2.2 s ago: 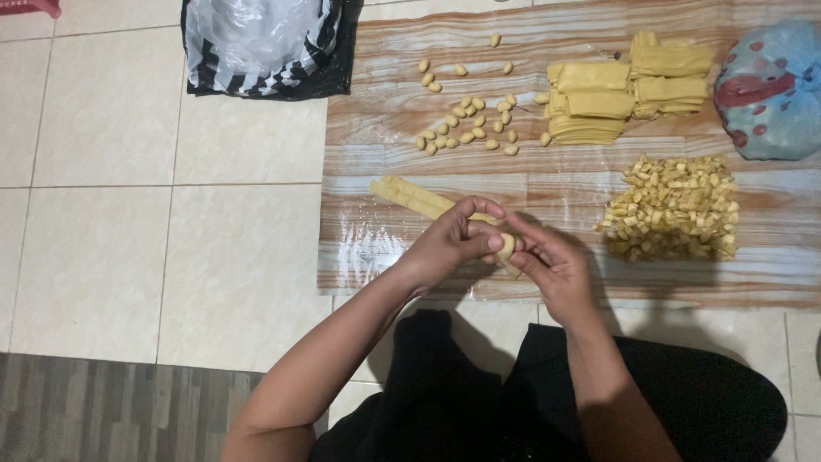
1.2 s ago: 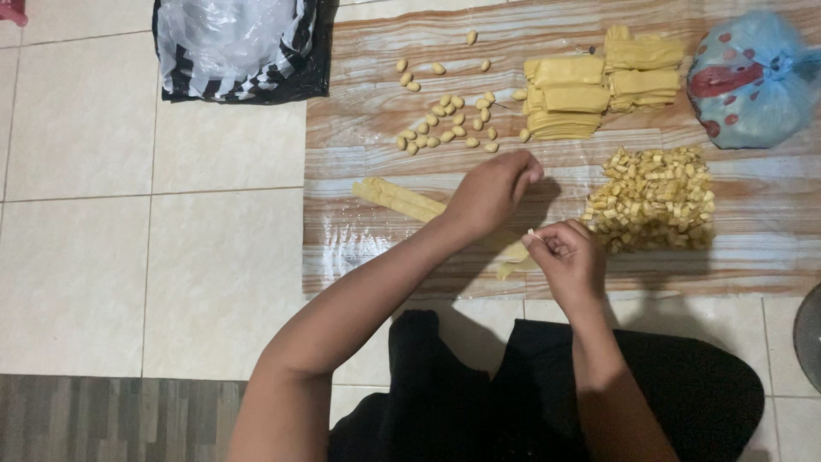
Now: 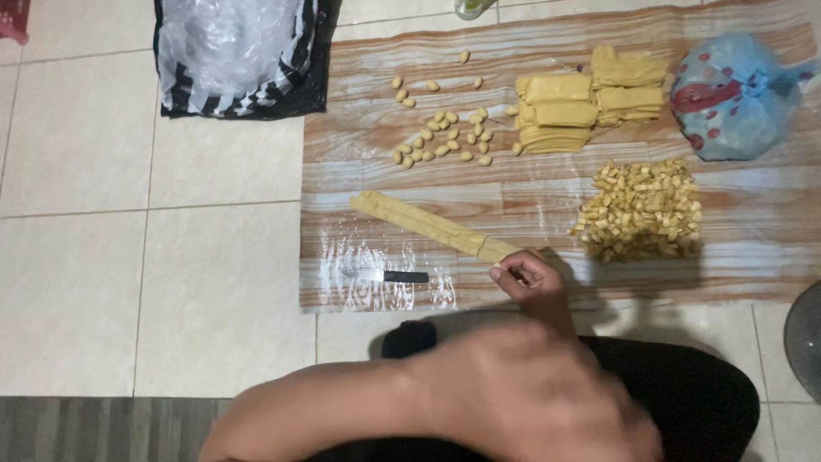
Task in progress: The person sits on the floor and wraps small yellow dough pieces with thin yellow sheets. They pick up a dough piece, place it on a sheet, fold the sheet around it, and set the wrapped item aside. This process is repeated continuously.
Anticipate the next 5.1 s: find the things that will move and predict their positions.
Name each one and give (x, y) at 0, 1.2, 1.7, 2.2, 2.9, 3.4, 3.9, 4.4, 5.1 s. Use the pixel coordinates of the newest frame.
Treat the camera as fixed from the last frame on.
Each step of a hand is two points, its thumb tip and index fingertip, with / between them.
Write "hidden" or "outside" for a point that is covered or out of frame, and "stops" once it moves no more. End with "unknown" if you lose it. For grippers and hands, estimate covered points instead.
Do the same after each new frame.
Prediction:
long yellow dough strip: (500, 253) (465, 235) (500, 257) (489, 253) (486, 261) (499, 255) (511, 249) (547, 266) (505, 247)
small yellow dough piece: hidden (574, 232) (501, 254) (486, 252) (486, 261) (488, 264) (489, 272) (508, 226) (528, 175)
left hand: (597, 417)/(629, 418) (442, 205)/(450, 214) (505, 275)/(504, 255) (494, 273)/(496, 251) (486, 264)/(487, 257) (486, 258)/(482, 243) (495, 283)/(484, 272) (514, 272)/(529, 234) (494, 260)/(488, 248)
right hand: (493, 269)/(500, 267) (584, 235)/(585, 235) (505, 257)/(508, 247) (487, 267)/(503, 232) (491, 268)/(493, 257) (482, 278)/(487, 252) (493, 287)/(494, 280) (521, 264)/(518, 256) (552, 234)/(559, 225)

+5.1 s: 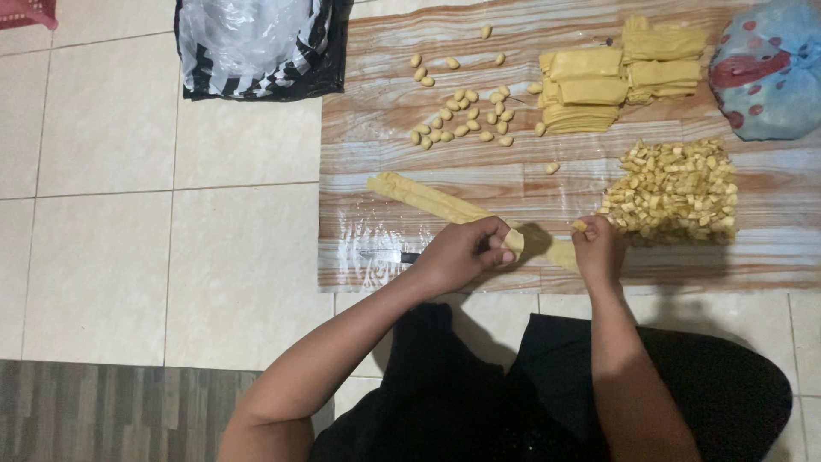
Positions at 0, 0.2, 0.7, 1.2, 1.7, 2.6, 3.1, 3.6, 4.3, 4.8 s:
long yellow dough strip: (526, 245) (521, 245) (484, 239) (492, 246) (491, 248) (497, 258) stops
small yellow dough piece: (552, 168) (552, 168) (551, 145) (505, 138) stops
small yellow dough piece: (579, 226) (568, 190) (555, 205) (541, 219) (548, 225) (497, 258) (496, 259) (488, 261) (490, 258) (494, 255)
left hand: (513, 258)/(508, 245) (503, 261)/(493, 250) (473, 259)/(465, 247) (482, 266)/(467, 255) (480, 269)/(471, 253) (489, 252)/(494, 243) (491, 264)/(491, 255) (491, 251)/(487, 227) (497, 268)/(500, 252) (486, 252)/(489, 216)
right hand: (575, 229)/(582, 220) (573, 196)/(577, 190) (552, 149)/(552, 143) (541, 224)/(543, 213) (538, 228)/(546, 219) (487, 266)/(491, 248) (498, 266)/(499, 254) (487, 270)/(493, 249) (504, 258)/(511, 250) (486, 268)/(494, 242)

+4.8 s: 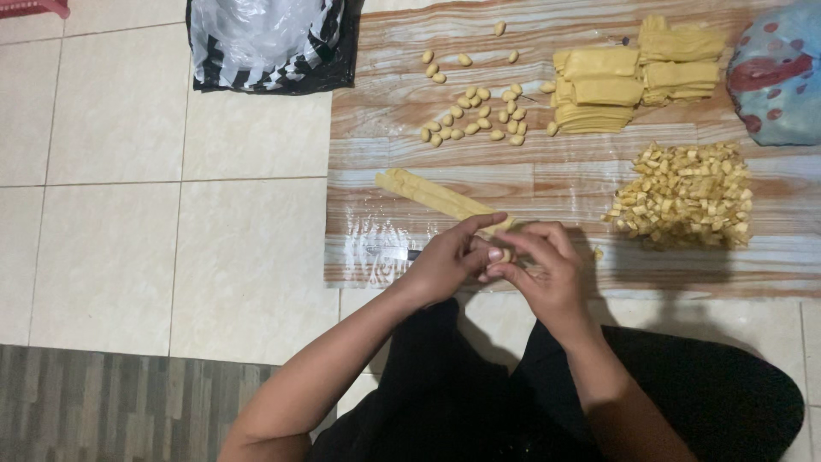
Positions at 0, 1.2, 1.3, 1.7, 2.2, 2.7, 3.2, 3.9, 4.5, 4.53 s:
long yellow dough strip: (436, 201) (433, 199) (432, 202) (428, 200) (422, 201) (424, 205) (483, 181) (191, 134) (398, 131) (411, 135)
small yellow dough piece: (504, 255) (533, 110) stops
left hand: (496, 252)/(500, 214) (366, 179)/(361, 175) (366, 180)/(362, 180) (413, 195)/(413, 191) (371, 172)/(363, 157) (414, 201)/(412, 195) (540, 208)/(547, 182) (61, 119)/(47, 104) (364, 122)/(358, 76) (396, 131)/(388, 86)
right hand: (496, 268)/(505, 242) (536, 216)/(541, 217) (542, 193)/(543, 186) (541, 211)/(544, 199) (539, 225)/(542, 220) (532, 230)/(535, 224) (521, 224)/(521, 207) (361, 172)/(350, 169) (528, 175)/(526, 168) (536, 180)/(530, 172)

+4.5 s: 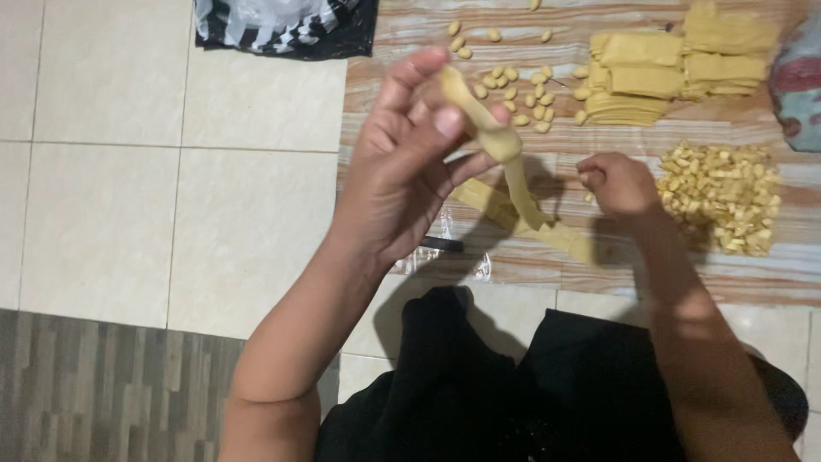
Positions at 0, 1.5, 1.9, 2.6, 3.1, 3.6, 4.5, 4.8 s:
long yellow dough strip: (511, 160) (550, 221) (556, 229) (554, 229) (573, 233) (564, 240) (590, 248) (586, 245)
small yellow dough piece: (589, 196) (545, 218) (553, 230) (550, 243) (549, 254) (553, 250) (606, 173) (623, 150)
left hand: (457, 130)/(450, 70) (579, 239)/(572, 199) (572, 252)/(573, 234) (569, 255)/(574, 237) (569, 242)/(569, 224) (568, 249)/(568, 241) (587, 199)/(611, 167) (573, 254)/(553, 255)
right hand: (583, 177)/(576, 167) (558, 252)/(575, 234) (566, 251)/(586, 220) (569, 256)/(572, 240) (552, 267)/(567, 242) (571, 258)/(578, 241) (591, 241)/(599, 237) (643, 218)/(642, 217)

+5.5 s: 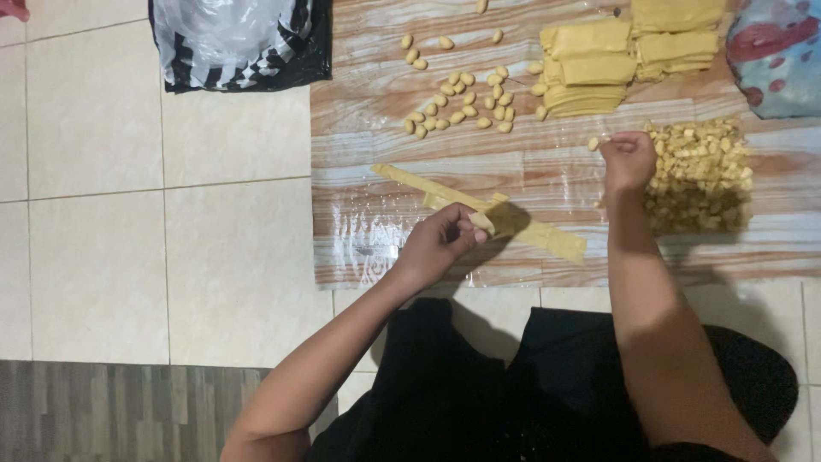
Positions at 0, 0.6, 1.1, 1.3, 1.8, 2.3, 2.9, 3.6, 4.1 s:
long yellow dough strip: (498, 223) (471, 204) (494, 223) (503, 233) (497, 237) (489, 246) (498, 241) (529, 248) (525, 240)
small yellow dough piece: (594, 142) (526, 121) stops
small yellow dough piece: (532, 209) (463, 209) (441, 249) (439, 265) (403, 294) (391, 294) (391, 287) (438, 257) (386, 86)
left hand: (484, 238)/(478, 232) (475, 215)/(463, 199) (486, 237)/(489, 218) (490, 238)/(493, 231) (489, 239)/(495, 200) (490, 238)/(489, 229) (484, 234)/(491, 200) (502, 248)/(490, 241) (513, 260)/(513, 246)
right hand: (605, 141)/(616, 134) (483, 212)/(483, 201) (491, 239)/(508, 197) (496, 237)/(498, 218) (493, 254)/(513, 209) (496, 250)/(507, 234) (501, 250)/(493, 222) (505, 247)/(508, 245) (510, 240)/(519, 205)

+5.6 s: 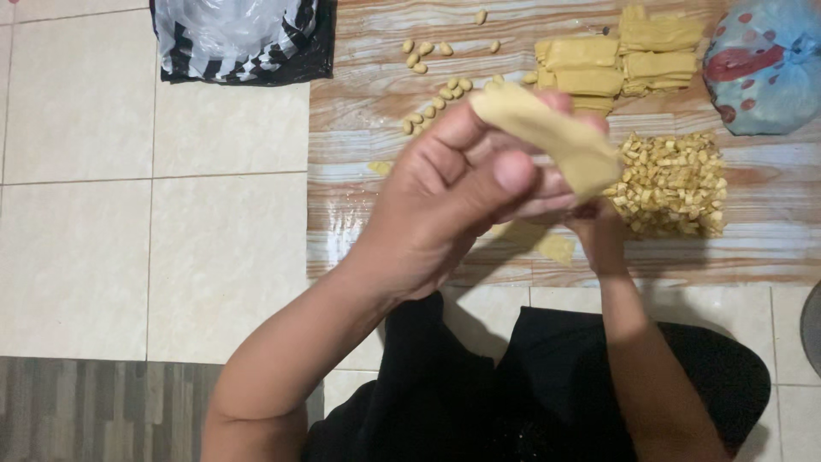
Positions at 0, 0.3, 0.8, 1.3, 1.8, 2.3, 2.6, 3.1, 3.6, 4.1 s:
long yellow dough strip: (558, 139) (525, 213) (506, 224) (505, 224) (502, 223) (504, 225) (524, 240) (512, 247) (453, 229) (480, 255)
small yellow dough piece: hidden (538, 193) (509, 222) (511, 223) (508, 222) (504, 225) (490, 166) (468, 79) stops
left hand: (528, 168)/(555, 130) (542, 218)/(536, 198) (510, 231)/(519, 218) (498, 232)/(490, 222) (495, 216)/(496, 189) (503, 220)/(503, 219) (508, 211)/(510, 209) (507, 248)/(497, 246) (447, 223)/(439, 224) (479, 291)/(471, 268)
right hand: (568, 214)/(569, 203) (553, 203)/(555, 194) (504, 227)/(513, 199) (501, 231)/(509, 220) (505, 229)/(503, 202) (506, 233)/(511, 223) (517, 236)/(519, 230) (572, 180)/(576, 175) (608, 158)/(607, 157) (501, 235)/(506, 229)

